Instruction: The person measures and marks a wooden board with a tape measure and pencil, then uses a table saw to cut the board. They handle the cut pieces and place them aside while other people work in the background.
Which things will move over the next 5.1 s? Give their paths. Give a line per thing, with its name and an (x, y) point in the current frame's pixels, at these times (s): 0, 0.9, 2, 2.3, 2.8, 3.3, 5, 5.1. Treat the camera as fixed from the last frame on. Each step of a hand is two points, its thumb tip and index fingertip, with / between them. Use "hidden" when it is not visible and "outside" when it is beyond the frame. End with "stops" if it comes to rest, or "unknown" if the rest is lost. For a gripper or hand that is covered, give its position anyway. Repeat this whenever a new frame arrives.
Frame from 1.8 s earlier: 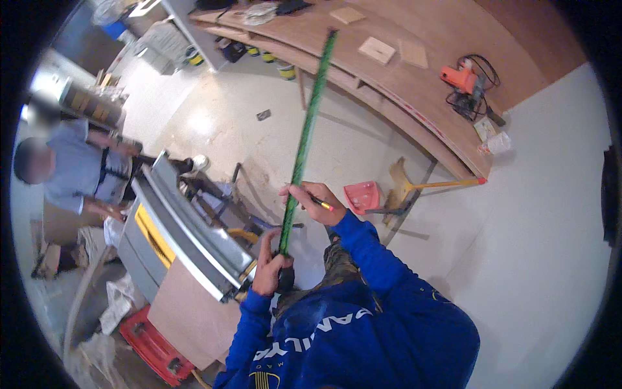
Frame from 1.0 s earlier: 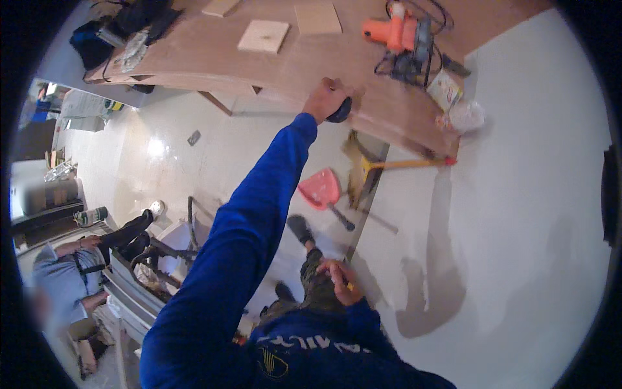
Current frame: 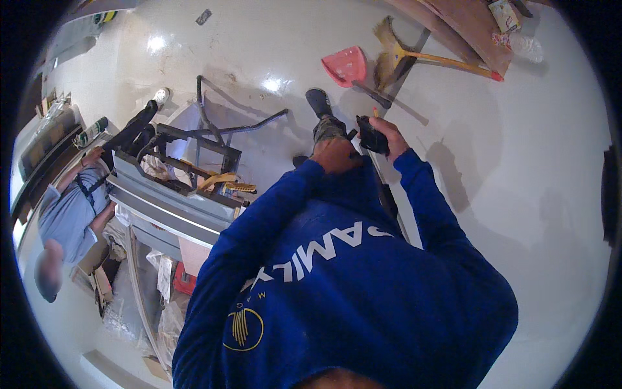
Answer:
black tape measure with green blade: (372, 137) (380, 31) outside stops
black pencil with yellow and red end: (375, 115) (382, 26) (280, 62) (201, 228) (193, 219) (190, 221) (210, 220) (206, 210)
plywood board: (193, 256) (193, 256) (193, 256) (211, 260) (206, 264) stops
silver table saw rip fence: (165, 211) (165, 211) (165, 211) (165, 211) (165, 211) (165, 211) (172, 200) (172, 196)
left hand: (354, 160)/(346, 154) (337, 92)/(341, 73) (208, 255)/(201, 254) (191, 232)/(180, 232) (193, 236)/(181, 235) (194, 237)/(182, 235) (190, 234)/(178, 233) (188, 233)/(176, 232)
right hand: (374, 121)/(363, 126) (361, 42)/(381, 25) (269, 68)/(280, 72) (191, 229)/(198, 222) (185, 221)/(182, 219) (184, 220)/(181, 220) (195, 214)/(191, 207) (195, 208)/(190, 200)

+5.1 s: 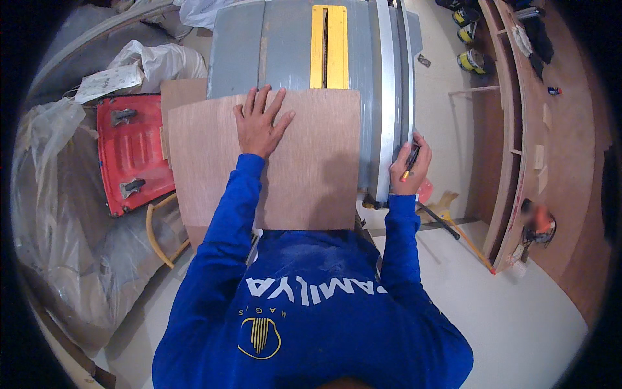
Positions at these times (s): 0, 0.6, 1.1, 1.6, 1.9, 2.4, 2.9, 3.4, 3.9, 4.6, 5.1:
black pencil with yellow and red end: (411, 161) (400, 158) (410, 174) (378, 128) (381, 125) (394, 124) (388, 93) (383, 94) (401, 98) (393, 103) (391, 113)
silver table saw rip fence: (394, 100) (383, 97) (387, 95) (382, 100) (381, 105) (379, 100) (382, 97) (381, 98) (379, 96) (381, 93) (388, 92)
right hand: (412, 146)/(415, 137) (400, 142)/(403, 131) (406, 153)/(407, 141) (375, 109)/(375, 91) (364, 112)/(375, 91) (366, 111)/(381, 89) (371, 78)/(377, 61) (369, 79)/(376, 62) (390, 78)/(392, 68) (383, 85)/(388, 75) (379, 91)/(384, 82)

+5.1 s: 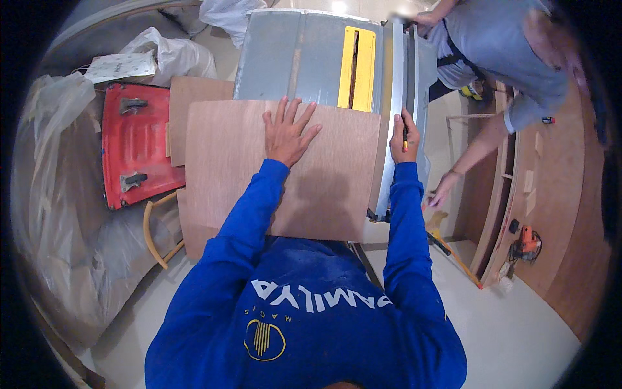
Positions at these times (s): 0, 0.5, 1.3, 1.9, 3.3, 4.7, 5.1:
black pencil with yellow and red end: (405, 136) (404, 138) (401, 134) (394, 139) (398, 158) (391, 156) (391, 149)
silver table saw rip fence: (403, 117) (402, 119) (396, 121) (394, 119) (402, 125) (389, 119) (390, 114)
right hand: (398, 116)/(401, 107) (397, 117)/(401, 108) (394, 115)/(399, 106) (379, 127)/(398, 111) (392, 138)/(398, 124) (386, 137)/(398, 120) (383, 132)/(397, 117)

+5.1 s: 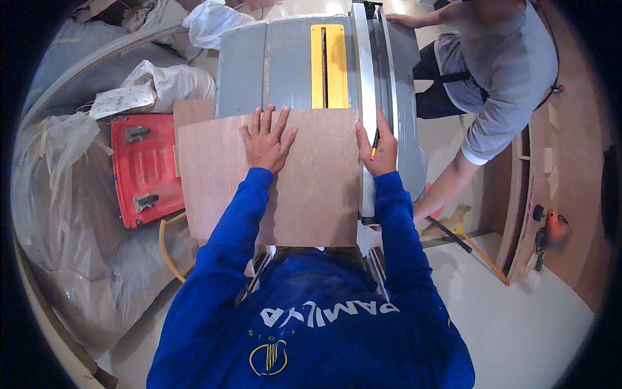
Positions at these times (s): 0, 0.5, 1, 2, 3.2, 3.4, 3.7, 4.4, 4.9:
black pencil with yellow and red end: (375, 143) (384, 134) (377, 140) (365, 268) (356, 300) hidden hidden hidden hidden
silver table saw rip fence: (376, 107) (381, 108) (380, 108) (378, 122) stops
left hand: (294, 131)/(286, 109) (296, 130)/(288, 107) (299, 129)/(290, 107) (299, 126)/(290, 104) (298, 121)/(289, 98) (295, 117)/(286, 95) (288, 116)/(280, 92) (278, 148)/(276, 129) (278, 150)/(275, 130)
right hand: (364, 126)/(377, 107) (377, 117)/(383, 106) (365, 128)/(384, 102) (365, 239)/(373, 220) (353, 300)/(355, 297) (345, 311)/(345, 304) (340, 323)/(340, 312) (337, 308)/(336, 300) (334, 304)/(336, 297)

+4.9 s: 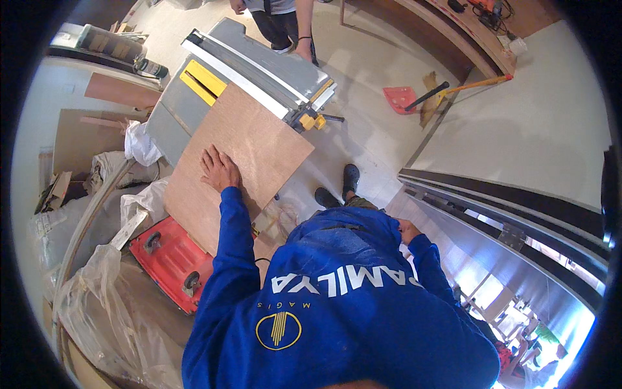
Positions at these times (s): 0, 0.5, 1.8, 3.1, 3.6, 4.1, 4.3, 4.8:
black pencil with yellow and red end: hidden (407, 186) (420, 185) hidden hidden hidden hidden hidden
plywood board: (237, 163) (234, 164) (253, 123) (253, 123) (253, 123) (253, 123) (253, 123) (236, 178)
left hand: (223, 154)/(212, 146) (223, 152)/(210, 143) (433, 146)/(424, 151) (382, 70)/(382, 75) (376, 104)/(375, 110) (365, 140)/(367, 145) (326, 163)/(325, 166) (229, 162)/(212, 155)
right hand: (388, 232)/(384, 225) (412, 200)/(410, 193) (426, 194)/(414, 183) (421, 116)/(416, 115) (428, 109)/(424, 108) (425, 74)/(417, 72) (393, 76)/(386, 75) (371, 157)/(370, 154)

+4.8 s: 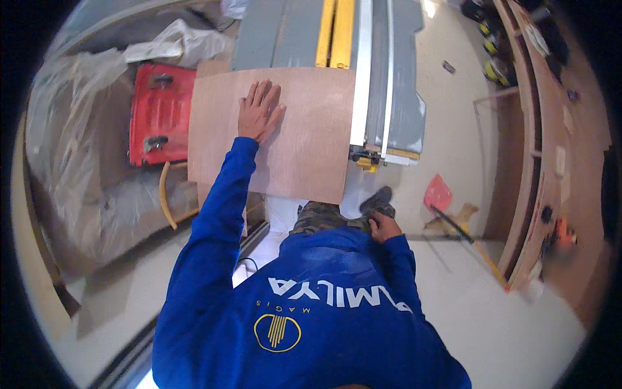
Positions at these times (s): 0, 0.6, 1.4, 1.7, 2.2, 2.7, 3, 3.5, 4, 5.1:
plywood board: (270, 131) (280, 123) (220, 73) (228, 80) (243, 111) (280, 126) (285, 125) (277, 124) (277, 126) (273, 122)
yellow push stick: (397, 108) (397, 108) (397, 108) (397, 108) (397, 108) (380, 150) (378, 159) (374, 175) (348, 255) (317, 251)
left hand: (280, 106)/(274, 85) (281, 83)/(275, 66) (264, 80)/(262, 70) (271, 82)/(268, 71) (258, 75)/(257, 65) (263, 92)/(265, 77) (270, 94)/(271, 81) (284, 97)/(278, 83) (285, 94)/(281, 81) (280, 102)/(267, 76)
right hand: (371, 221)/(373, 217) (319, 205)/(320, 204) (261, 137)/(272, 120) (251, 136)/(260, 115) (244, 129)/(253, 116) (368, 145)/(388, 146) (365, 142)/(375, 139) (370, 179)/(372, 179) (338, 279)/(340, 279) (322, 289)/(333, 281)

